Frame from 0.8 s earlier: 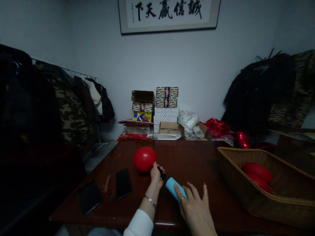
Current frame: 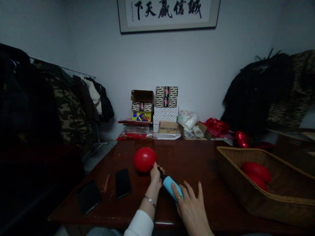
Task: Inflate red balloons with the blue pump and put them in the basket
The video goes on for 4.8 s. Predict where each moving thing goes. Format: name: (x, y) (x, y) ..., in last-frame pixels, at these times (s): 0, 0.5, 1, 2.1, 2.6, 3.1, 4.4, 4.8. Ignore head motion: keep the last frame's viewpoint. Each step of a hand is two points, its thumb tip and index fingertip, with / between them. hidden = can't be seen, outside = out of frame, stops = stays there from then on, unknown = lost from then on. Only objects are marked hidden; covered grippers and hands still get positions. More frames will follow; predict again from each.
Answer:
blue hand pump: (173, 187) (187, 202) (177, 189) (179, 195) (183, 198) (170, 185) (189, 205) (177, 189)
left hand: (156, 160)/(158, 167) (152, 157)/(154, 162) (155, 159)/(157, 164) (152, 160)/(154, 164) (152, 158)/(154, 162) (156, 161)/(158, 166) (152, 157)/(154, 162) (156, 159)/(158, 165)
right hand: (178, 198)/(173, 184) (200, 218)/(187, 199) (185, 201)/(177, 186) (186, 206)/(179, 191) (196, 211)/(182, 193) (175, 194)/(170, 180) (203, 221)/(190, 201) (184, 201)/(176, 185)

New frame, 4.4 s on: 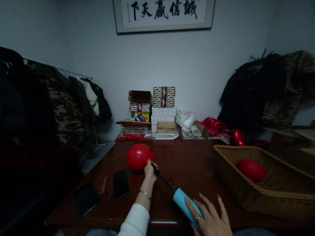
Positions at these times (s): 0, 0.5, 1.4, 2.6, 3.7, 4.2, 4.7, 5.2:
blue hand pump: (186, 203) (173, 188) (173, 189) (171, 187) (177, 196) (184, 201) (171, 186) (170, 188)
left hand: (149, 158)/(151, 163) (153, 160)/(155, 165) stops
right hand: (199, 218)/(186, 199) (180, 200)/(173, 184) (177, 201)/(172, 185) (176, 197)/(170, 182) (187, 209)/(176, 191) (195, 214)/(183, 197) (179, 196)/(172, 181) (179, 199)/(171, 183)

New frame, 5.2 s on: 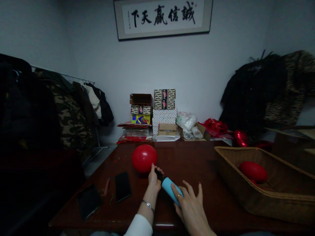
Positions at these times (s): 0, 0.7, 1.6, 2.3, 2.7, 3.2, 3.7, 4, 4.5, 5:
red balloon: (144, 159) (140, 164) (144, 165) (143, 163) (141, 163) (141, 163) (143, 164) (143, 164) (142, 164) (140, 163)
blue hand pump: (172, 189) (187, 207) (173, 190) (180, 198) (190, 208) (177, 195) (172, 191) (174, 193) (188, 209) (187, 205)
right hand: (180, 201)/(172, 185) (200, 221)/(188, 202) (182, 202)/(172, 185) (194, 213)/(179, 194) (203, 223)/(190, 204) (190, 208)/(177, 190) (182, 203)/(171, 186) (186, 207)/(173, 189) (200, 221)/(187, 204) unknown

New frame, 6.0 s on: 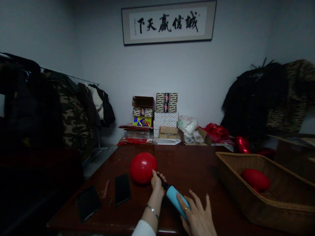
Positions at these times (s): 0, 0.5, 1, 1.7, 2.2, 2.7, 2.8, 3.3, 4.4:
blue hand pump: (178, 200) (191, 215) (185, 207) (175, 198) (185, 209) (185, 209) (180, 202) (174, 196) (188, 213)
left hand: (153, 168)/(158, 174) (151, 167)/(156, 173) (151, 167)/(156, 173) (153, 168)/(158, 174) (150, 166)/(154, 172) (151, 167)/(155, 173) (153, 168)/(157, 174) (154, 168)/(157, 175) (148, 166)/(152, 171)

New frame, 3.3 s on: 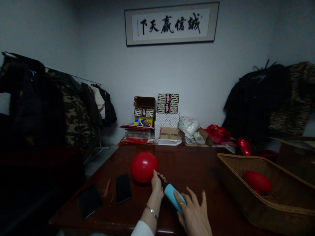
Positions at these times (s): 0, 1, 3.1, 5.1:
blue hand pump: (175, 197) (189, 213) (188, 214) (185, 212)
left hand: (155, 168)/(158, 175) (149, 166)/(153, 171) (151, 169)/(155, 175) (150, 168)/(155, 175)
right hand: (186, 211)/(174, 192) (201, 229)/(189, 208) unknown

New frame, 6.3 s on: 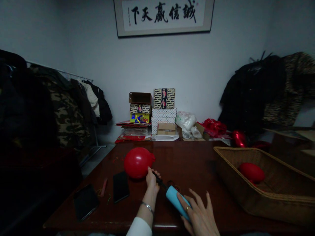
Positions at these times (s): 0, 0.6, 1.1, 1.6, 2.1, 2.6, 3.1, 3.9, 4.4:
blue hand pump: (178, 201) (186, 207) (172, 195) (172, 196) (177, 203) (188, 212) (185, 208) (171, 198) (182, 207)
right hand: (189, 213)/(177, 194) (197, 221)/(185, 201) (181, 207)/(171, 190) (183, 209)/(171, 191) (188, 216)/(177, 197) unknown

